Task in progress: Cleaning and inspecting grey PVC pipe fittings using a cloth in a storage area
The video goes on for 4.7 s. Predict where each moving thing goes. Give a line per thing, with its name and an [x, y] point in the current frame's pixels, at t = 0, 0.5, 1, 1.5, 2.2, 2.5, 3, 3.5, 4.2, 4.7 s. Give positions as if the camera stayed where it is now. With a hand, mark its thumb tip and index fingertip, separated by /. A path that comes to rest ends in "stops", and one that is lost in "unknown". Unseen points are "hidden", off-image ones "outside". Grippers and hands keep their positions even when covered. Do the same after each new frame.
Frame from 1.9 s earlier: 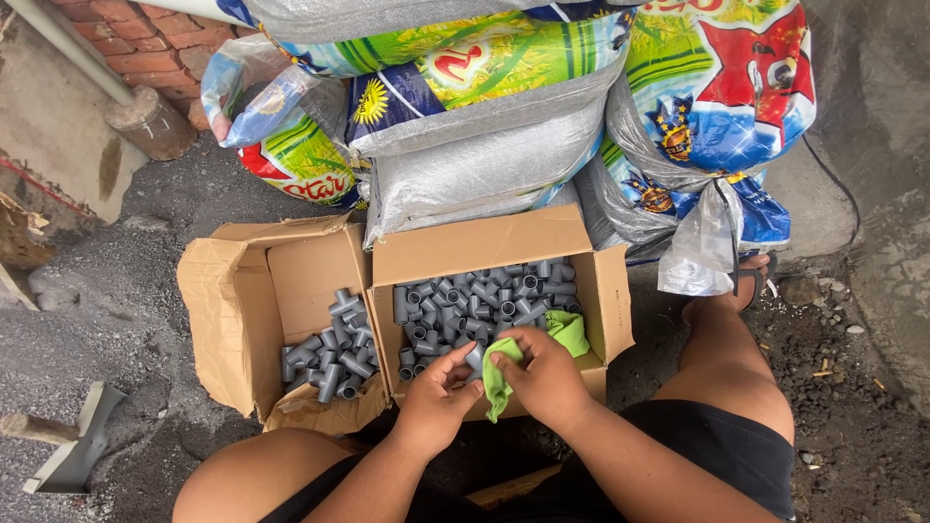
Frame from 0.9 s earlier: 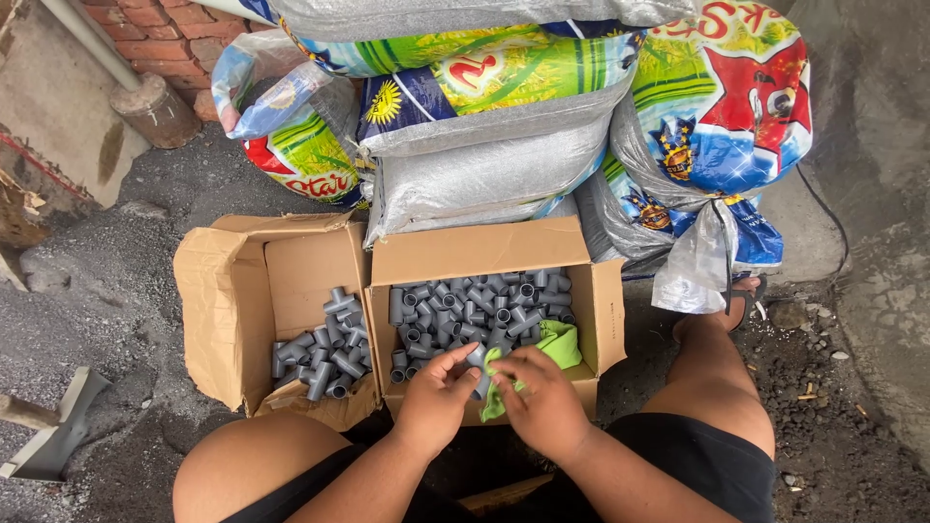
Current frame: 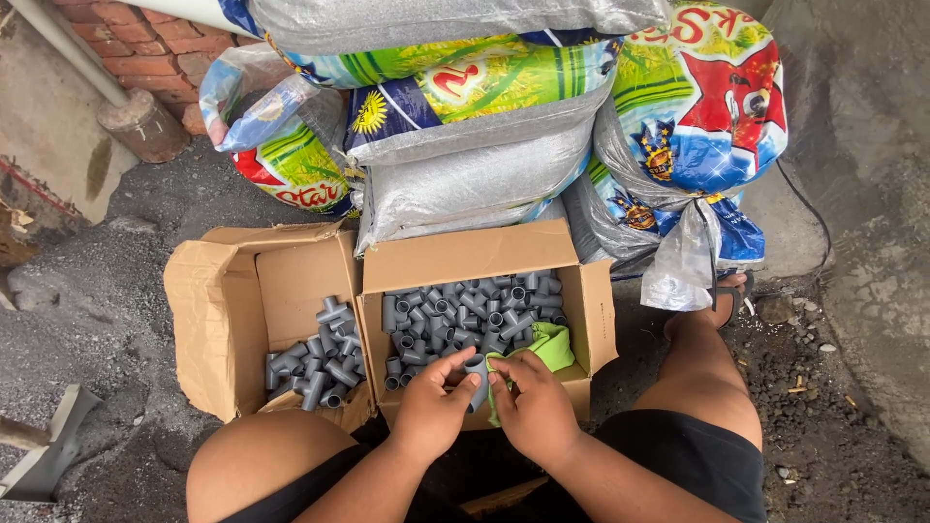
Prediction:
grey PVC tee fitting: [477, 379] [490, 377] [492, 366] [459, 374] [452, 382] [459, 374] [462, 361] [458, 362] [448, 361] [461, 366]
small green cloth: [497, 385] [507, 391] [510, 378] [480, 372] [468, 387] [478, 367] [473, 396] [475, 358] [465, 366] [476, 367]
left hand: [475, 376]/[474, 348] [490, 372]/[485, 349] [490, 361]/[485, 337] [453, 365]/[460, 349] [440, 362]/[450, 377] [446, 365]/[451, 341] [451, 367]/[461, 334] [443, 364]/[443, 327] [435, 357]/[439, 331] [452, 359]/[456, 337]
right hand: [494, 378]/[492, 360] [505, 376]/[502, 361] [510, 364]/[507, 348] [482, 385]/[474, 375] [466, 398]/[462, 386] [475, 371]/[473, 359] [465, 382]/[459, 374] [474, 361]/[469, 344] [459, 406]/[454, 350] [461, 393]/[474, 324]

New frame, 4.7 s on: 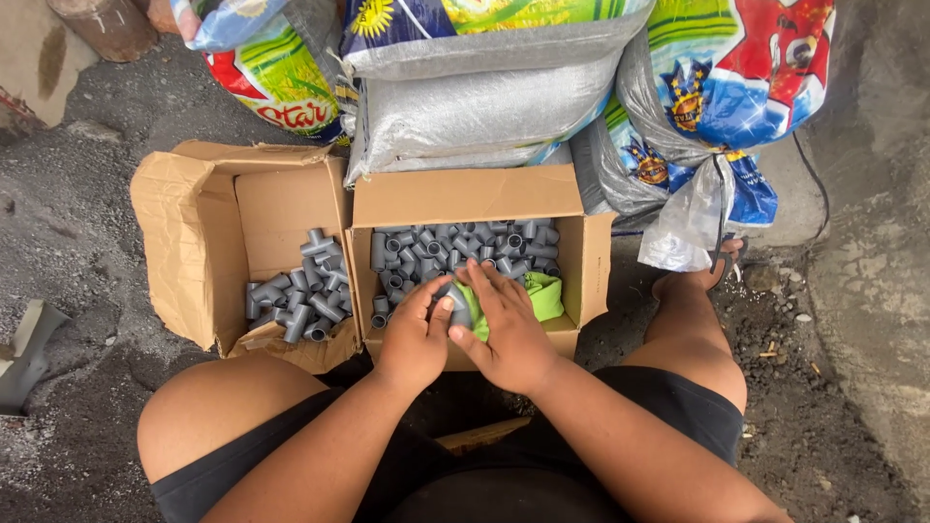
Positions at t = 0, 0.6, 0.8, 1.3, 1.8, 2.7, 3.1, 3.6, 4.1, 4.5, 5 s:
grey PVC tee fitting: [453, 307] [436, 298] [434, 299] [441, 300] [465, 290] [469, 309] [454, 335] [446, 349] [444, 342] stops
small green cloth: [471, 308] [459, 287] [459, 290] [464, 299] [482, 317] [496, 307] [471, 325] [473, 347] [464, 322] [458, 336] [463, 362]
left hand: [445, 299]/[450, 276] [418, 280]/[433, 266] [417, 280]/[435, 274] [422, 285]/[441, 282] [437, 280]/[456, 268] [452, 297]/[469, 317] [458, 290]/[465, 307] [455, 294]/[465, 332] [446, 289]/[461, 321] [437, 287]/[452, 322] [441, 295]/[456, 322]
right hand: [453, 333]/[471, 264] [451, 347]/[446, 291] [444, 357]/[444, 294] [455, 329]/[463, 276] [490, 293]/[480, 263] [494, 304]/[484, 289] [464, 326]/[453, 315] [462, 330]/[455, 312] [463, 328]/[458, 311] [446, 350]/[441, 336] [454, 349]/[450, 337]

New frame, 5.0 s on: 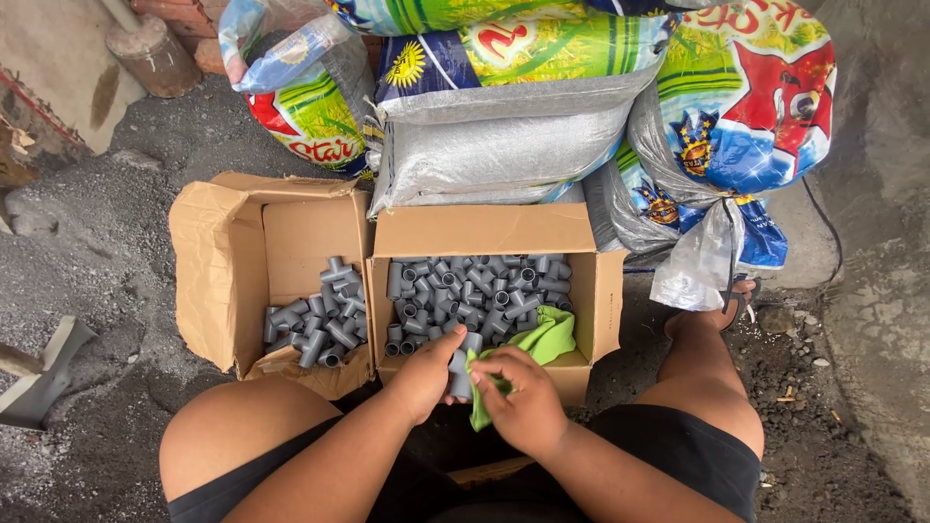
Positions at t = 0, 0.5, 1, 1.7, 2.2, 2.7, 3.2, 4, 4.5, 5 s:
grey PVC tee fitting: [462, 366] [463, 370] [462, 366] [462, 373] [466, 379] [461, 371] [464, 376] [456, 350] [459, 332] [462, 340]
small green cloth: [481, 394] [477, 380] [481, 380] [485, 387] [485, 375] [479, 389] [479, 379] [469, 391] [481, 374] [491, 372]
left hand: [461, 326]/[474, 353] [464, 331]/[474, 340] [461, 328]/[475, 338] [463, 333]/[477, 347] [465, 337]/[481, 355] [465, 336]/[472, 356] [474, 339]/[474, 366] [447, 324]/[466, 333] [461, 320]/[457, 317] [468, 334]/[456, 324]
right hand: [472, 380]/[469, 368] [468, 380]/[470, 361] [472, 371]/[470, 351] [476, 370]/[470, 353] [475, 374]/[467, 357] [479, 367]/[480, 362] [479, 366]/[481, 372] [460, 366]/[466, 369] [474, 362]/[472, 359] [489, 355]/[482, 334]

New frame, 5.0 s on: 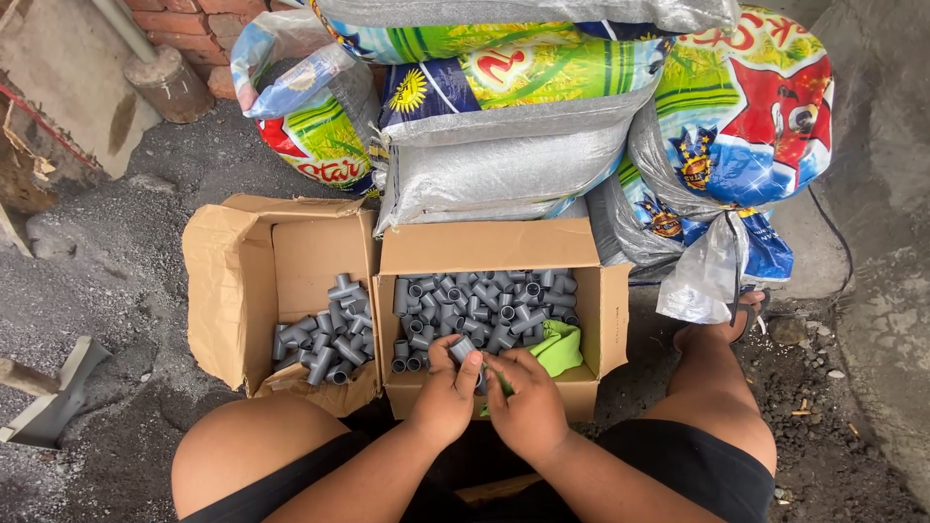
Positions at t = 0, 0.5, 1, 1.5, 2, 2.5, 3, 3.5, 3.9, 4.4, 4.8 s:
grey PVC tee fitting: [466, 359] [465, 361] [465, 359] [482, 377] [474, 379] [474, 384] [476, 372] [476, 382] [469, 376] stops
left hand: [472, 353]/[460, 343] [475, 354]/[461, 349] [470, 350]/[460, 344] [471, 345]/[482, 327] [467, 341]/[478, 331] [471, 344]/[478, 334] [471, 344]/[473, 344] [471, 347]/[476, 371] [469, 345]/[477, 370] [469, 346]/[468, 374] [467, 347]/[470, 370]
right hand: [492, 374]/[485, 353] [475, 395]/[484, 356] [481, 386]/[482, 368] [487, 370]/[494, 358] [491, 384]/[478, 362] [488, 382]/[481, 353] [479, 389]/[477, 359] [493, 370]/[483, 348] [482, 389]/[476, 364] [481, 384]/[479, 374] [484, 380]/[485, 376]

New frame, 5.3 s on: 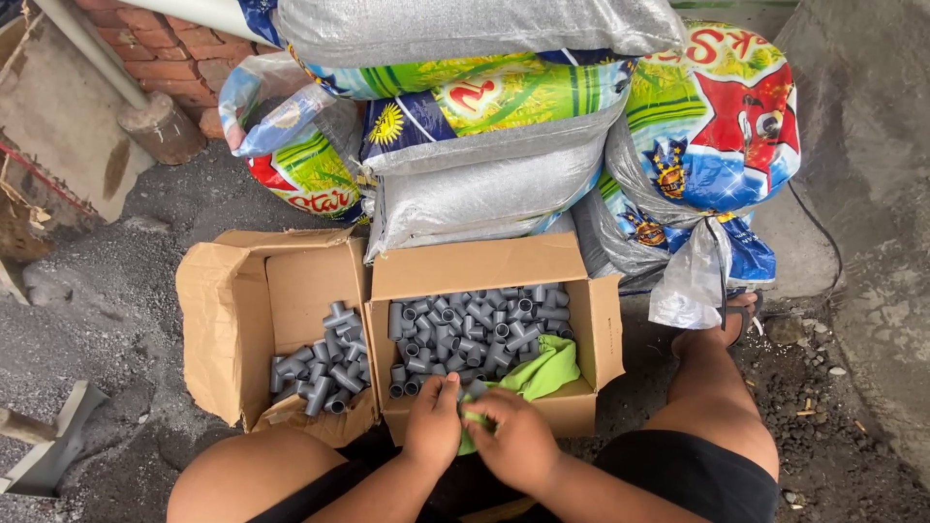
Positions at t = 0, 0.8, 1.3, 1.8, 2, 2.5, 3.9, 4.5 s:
small green cloth: [471, 429] [468, 425] [477, 413] [481, 417] [483, 415] [465, 435] [504, 394] [488, 410]
left hand: [450, 374]/[456, 402] [454, 372]/[462, 386] [456, 368]/[465, 382] [463, 377]/[470, 396] [469, 379]/[470, 379] [461, 385]/[467, 387] [460, 365]/[459, 386] [455, 371]/[464, 393]
right hand: [469, 421]/[464, 409] [464, 428]/[461, 418] [471, 412]/[465, 399] [473, 421]/[467, 405] [479, 411]/[476, 394] [460, 433]/[460, 419] [491, 402]/[487, 379] [483, 410]/[481, 394]

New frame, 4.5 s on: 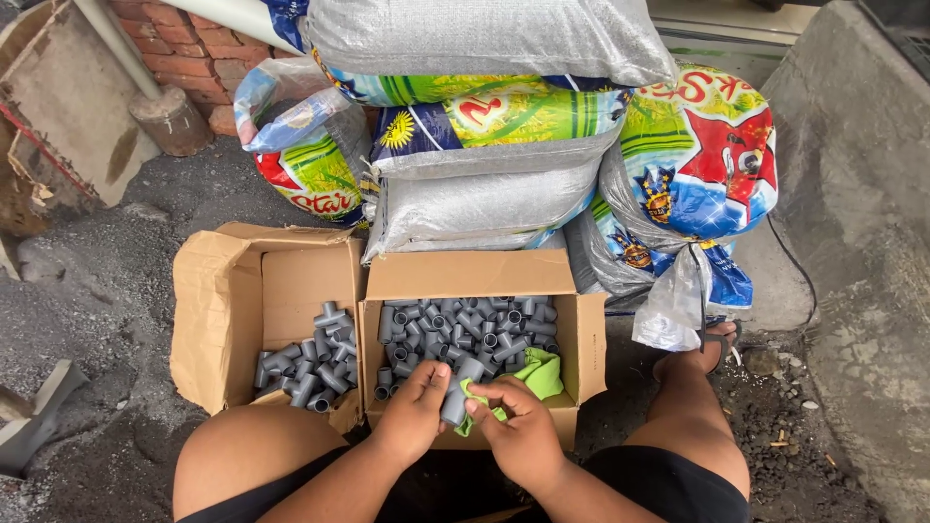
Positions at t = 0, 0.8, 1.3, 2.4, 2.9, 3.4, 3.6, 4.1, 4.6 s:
grey PVC tee fitting: [459, 391] [456, 388] [455, 391] [456, 393] [461, 387] [465, 373] [459, 379] [455, 365] [477, 371]
small green cloth: [474, 405] [459, 418] [452, 424] [473, 407] [476, 411] [482, 386] [483, 383] [474, 394] [492, 383]
left hand: [444, 366]/[451, 389] [440, 376]/[459, 398] [446, 375]/[459, 396] [465, 393]/[471, 400] [464, 375]/[458, 409] [472, 374]/[471, 371] [466, 378]/[468, 379] [463, 369]/[466, 366] [484, 384]/[478, 369]
right hand: [469, 405]/[467, 389] [459, 414]/[453, 382] [451, 418]/[451, 393] [470, 407]/[471, 393] [478, 404]/[478, 381] [478, 383]/[475, 373] [484, 368]/[484, 358] [472, 391]/[472, 369] [499, 365]/[492, 349]

